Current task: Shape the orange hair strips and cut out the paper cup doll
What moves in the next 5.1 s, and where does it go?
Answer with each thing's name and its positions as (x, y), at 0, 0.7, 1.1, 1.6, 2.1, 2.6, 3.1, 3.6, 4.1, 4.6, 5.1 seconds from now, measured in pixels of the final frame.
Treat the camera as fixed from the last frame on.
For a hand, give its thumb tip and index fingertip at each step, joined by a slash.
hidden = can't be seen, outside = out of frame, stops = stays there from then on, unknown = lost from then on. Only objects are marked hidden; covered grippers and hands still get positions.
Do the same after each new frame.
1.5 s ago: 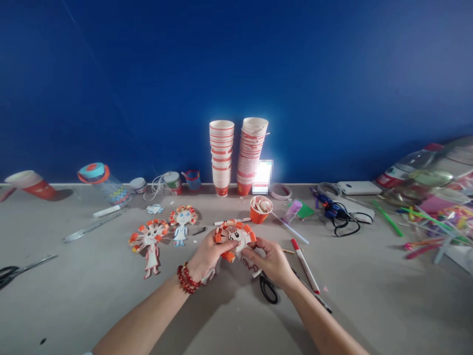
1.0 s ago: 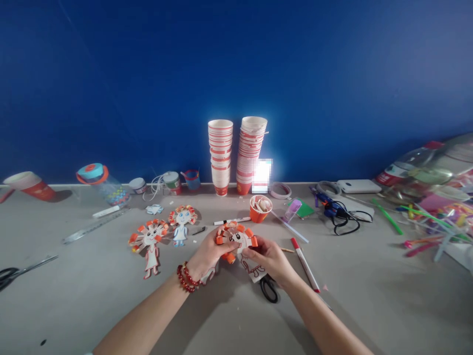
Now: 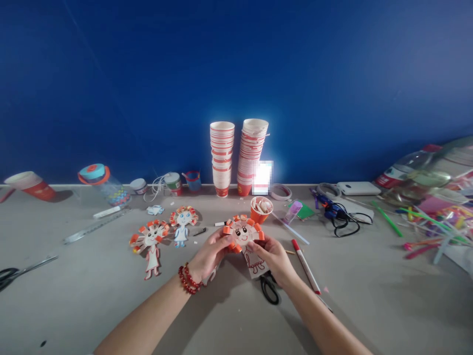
paper cup doll with orange hair strips and uncut body: (246, 243) (243, 246) (245, 246) (242, 250) (241, 251) (244, 261) (242, 256) (240, 251) (240, 254) stops
left hand: (232, 235)/(236, 232) (234, 238)/(235, 233) (229, 231)/(235, 228) (236, 238)/(236, 229) (237, 241)/(238, 235) (238, 261)/(239, 251) (235, 256)/(242, 246) (234, 238)/(236, 239) stops
right hand: (250, 242)/(246, 237) (248, 244)/(243, 239) (248, 246)/(243, 240) (246, 249)/(240, 243) (247, 251)/(243, 247) (261, 258)/(250, 248) (257, 259)/(248, 251) (248, 253)/(251, 259) (245, 251)/(249, 259) (247, 255)/(245, 259) (245, 253)/(245, 258)

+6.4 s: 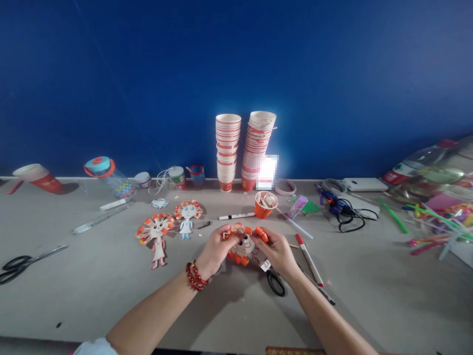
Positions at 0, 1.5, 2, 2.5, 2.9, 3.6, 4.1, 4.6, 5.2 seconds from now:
left hand: (244, 234)/(245, 230) (248, 238)/(248, 233) (250, 240)/(251, 236) (248, 240)/(247, 235) (249, 241)/(247, 238) (250, 243)/(247, 242) (251, 242)/(247, 242) (246, 238)/(244, 238) (242, 237)/(245, 236)

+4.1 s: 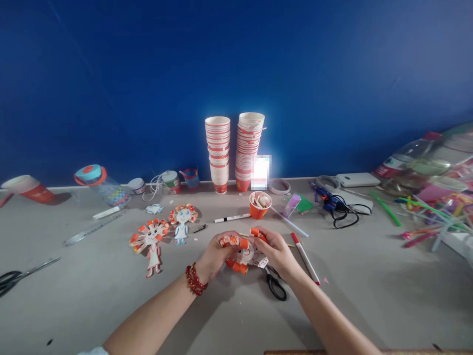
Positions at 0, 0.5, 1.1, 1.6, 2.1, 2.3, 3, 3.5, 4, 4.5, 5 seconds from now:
paper cup doll with orange hair strips and uncut body: (245, 252) (243, 250) (239, 246) (233, 252) (232, 250) (233, 251) (235, 252) (236, 253) (239, 253) (241, 254) (242, 259)
left hand: (244, 245)/(242, 245) (240, 240)/(238, 240) (236, 240)/(239, 238) (236, 248)/(233, 241) (232, 244)/(233, 240) (235, 247)/(235, 242) (239, 248)/(241, 243) (237, 250)/(240, 246) (240, 245)/(241, 241) (236, 240)/(235, 236) (240, 244)/(241, 242)
right hand: (251, 235)/(253, 244) (253, 239)/(254, 247) (251, 237)/(253, 246) (241, 242)/(244, 249) (242, 241)/(240, 245) (242, 242)/(243, 247) (243, 244)/(249, 251) (245, 249)/(249, 253) (244, 244)/(252, 251) (242, 246)/(243, 241) (245, 242)/(248, 248)

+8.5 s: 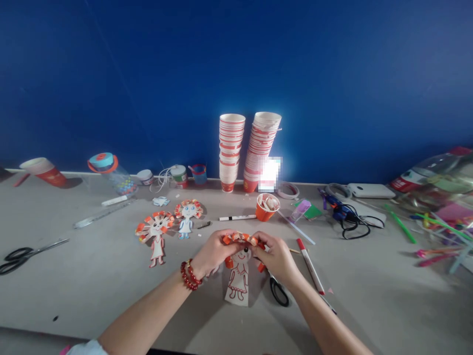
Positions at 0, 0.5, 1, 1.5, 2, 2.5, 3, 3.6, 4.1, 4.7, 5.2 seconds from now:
left hand: (247, 245)/(246, 244) (247, 248)/(248, 244) (245, 247)/(245, 247) (247, 245)/(247, 244) (251, 252)/(248, 246) (251, 249)/(250, 250) (250, 248)/(248, 250) (243, 235)/(243, 235) (242, 234)/(240, 237) stops

